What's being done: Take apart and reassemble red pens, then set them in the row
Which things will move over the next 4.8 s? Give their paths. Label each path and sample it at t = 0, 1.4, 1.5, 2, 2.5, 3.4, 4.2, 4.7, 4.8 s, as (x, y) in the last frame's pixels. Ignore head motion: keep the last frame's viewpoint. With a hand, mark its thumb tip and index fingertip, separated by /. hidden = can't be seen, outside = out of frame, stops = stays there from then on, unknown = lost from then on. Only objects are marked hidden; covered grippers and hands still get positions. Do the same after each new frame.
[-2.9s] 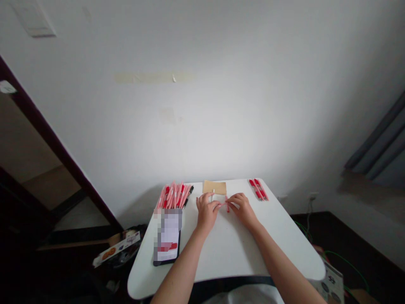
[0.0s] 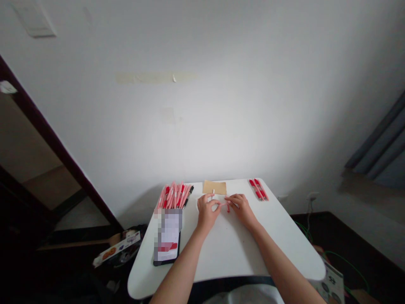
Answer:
translucent red pen front half: (228, 206) (228, 202) (228, 201) (230, 199) (226, 201) (227, 201) (230, 197) (228, 200) (228, 202)
translucent red pen rear barrel: (220, 203) (215, 202) (214, 201) (215, 201) (216, 203) (216, 202) (211, 200) stops

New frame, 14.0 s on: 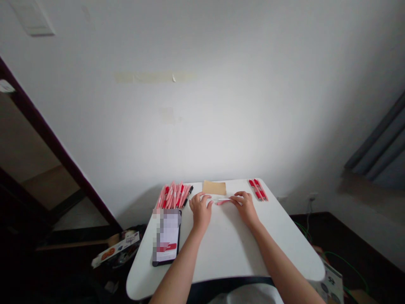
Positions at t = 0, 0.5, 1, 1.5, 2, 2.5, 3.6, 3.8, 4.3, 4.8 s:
left hand: (210, 202)/(210, 198) (206, 203)/(204, 200) (205, 200)/(204, 202) (207, 200)/(207, 199) (207, 200)/(208, 198) (206, 200)/(207, 197) (213, 202)/(214, 202) stops

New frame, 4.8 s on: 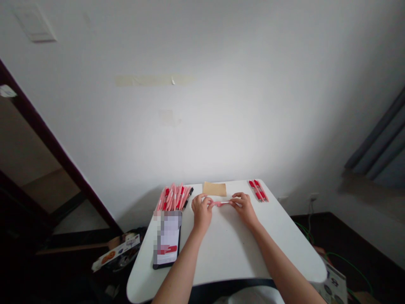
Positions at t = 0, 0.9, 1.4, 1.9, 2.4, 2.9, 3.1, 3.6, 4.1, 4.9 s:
translucent red pen front half: (223, 204) (223, 204) (224, 205) (225, 206) (233, 198) (232, 198) (230, 199) (227, 201) stops
right hand: (231, 201)/(228, 202) (231, 200)/(229, 198) (232, 202)/(229, 201) (232, 203)/(229, 203) (240, 196)/(237, 197) (239, 196)/(236, 196) (237, 197)/(234, 197) (233, 199)/(231, 199) stops

